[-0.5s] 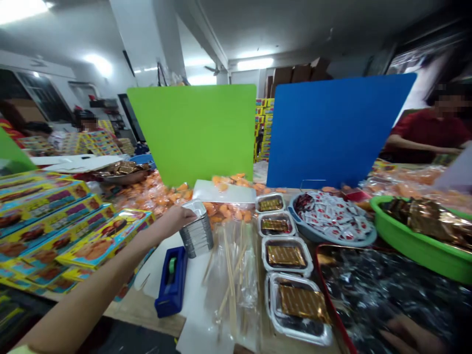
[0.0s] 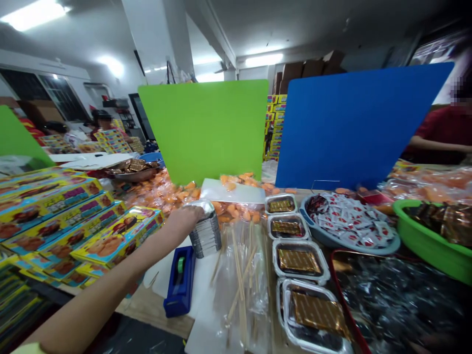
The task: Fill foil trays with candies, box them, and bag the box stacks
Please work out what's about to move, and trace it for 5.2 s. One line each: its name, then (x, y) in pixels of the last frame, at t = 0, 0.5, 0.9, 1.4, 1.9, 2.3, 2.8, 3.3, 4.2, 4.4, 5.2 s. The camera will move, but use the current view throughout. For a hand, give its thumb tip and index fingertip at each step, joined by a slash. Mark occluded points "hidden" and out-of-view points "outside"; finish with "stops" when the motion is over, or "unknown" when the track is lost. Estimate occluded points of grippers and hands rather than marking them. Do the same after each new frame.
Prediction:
single foil tray: (201, 209) (264, 229) (306, 261) (293, 244) (292, 243) (297, 247) (304, 247) (331, 262) (332, 275) (337, 292) (320, 313)
round black wrapped candy: hidden (389, 276) (306, 262) (293, 243) (291, 242) (296, 246) (304, 247) (309, 255) (321, 272) hidden hidden
white candy sachet: hidden hidden hidden hidden hidden hidden (336, 209) (341, 263) (342, 276) hidden hidden
red candy sachet: hidden hidden hidden hidden hidden hidden (322, 203) (314, 244) (311, 254) (307, 268) (308, 290)
gold foil candy packet: hidden hidden hidden hidden hidden hidden hidden hidden (392, 250) (347, 282) (323, 318)
left hand: (201, 213)/(200, 218) (235, 248)/(254, 249) (282, 265)/(288, 276) (273, 244)/(276, 256) (272, 243)/(275, 252) (273, 247)/(280, 256) (280, 248)/(287, 257) (300, 262)/(301, 269) (303, 279)/(300, 285) (298, 290)/(301, 298) (289, 307)/(295, 313)

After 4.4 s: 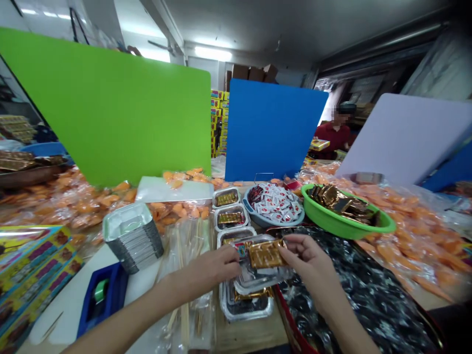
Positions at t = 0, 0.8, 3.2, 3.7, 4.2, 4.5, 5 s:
stack of empty foil trays: (133, 237) (133, 237) (213, 174) (268, 188) stops
single foil tray: (261, 264) (250, 285) (245, 301) (245, 300) (246, 299) (248, 294) (250, 279)
red candy sachet: (241, 251) (243, 269) (238, 280) (240, 279) (241, 279) hidden hidden
gold foil candy packet: (266, 254) (253, 288) (242, 303) (243, 302) (244, 302) (250, 296) (254, 280)
left hand: (233, 273)/(236, 278) (227, 290)/(231, 293) (202, 170)/(204, 171) (265, 171)/(265, 180) unknown
right hand: (280, 247)/(282, 241) (279, 276)/(272, 262) (270, 291)/(276, 271) unknown

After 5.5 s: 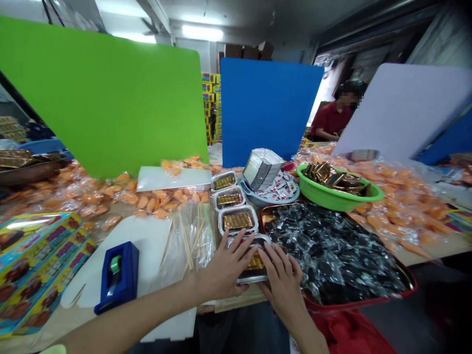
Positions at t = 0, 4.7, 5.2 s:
clear bag of loose wooden sticks: (189, 244) hidden (211, 257)

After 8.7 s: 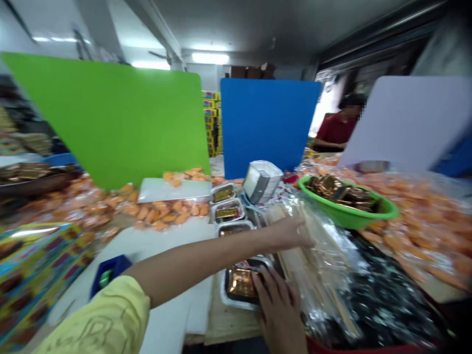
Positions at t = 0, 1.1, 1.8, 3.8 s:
blue tape dispenser: (109, 276) (125, 344) (245, 330) (234, 334)
right hand: (253, 298)/(252, 275) (264, 295)/(253, 269) (262, 285)/(252, 262) unknown

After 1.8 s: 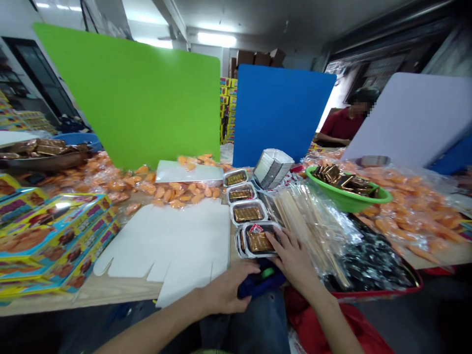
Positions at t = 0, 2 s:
left hand: (247, 298)/(260, 271) (114, 294)/(126, 275)

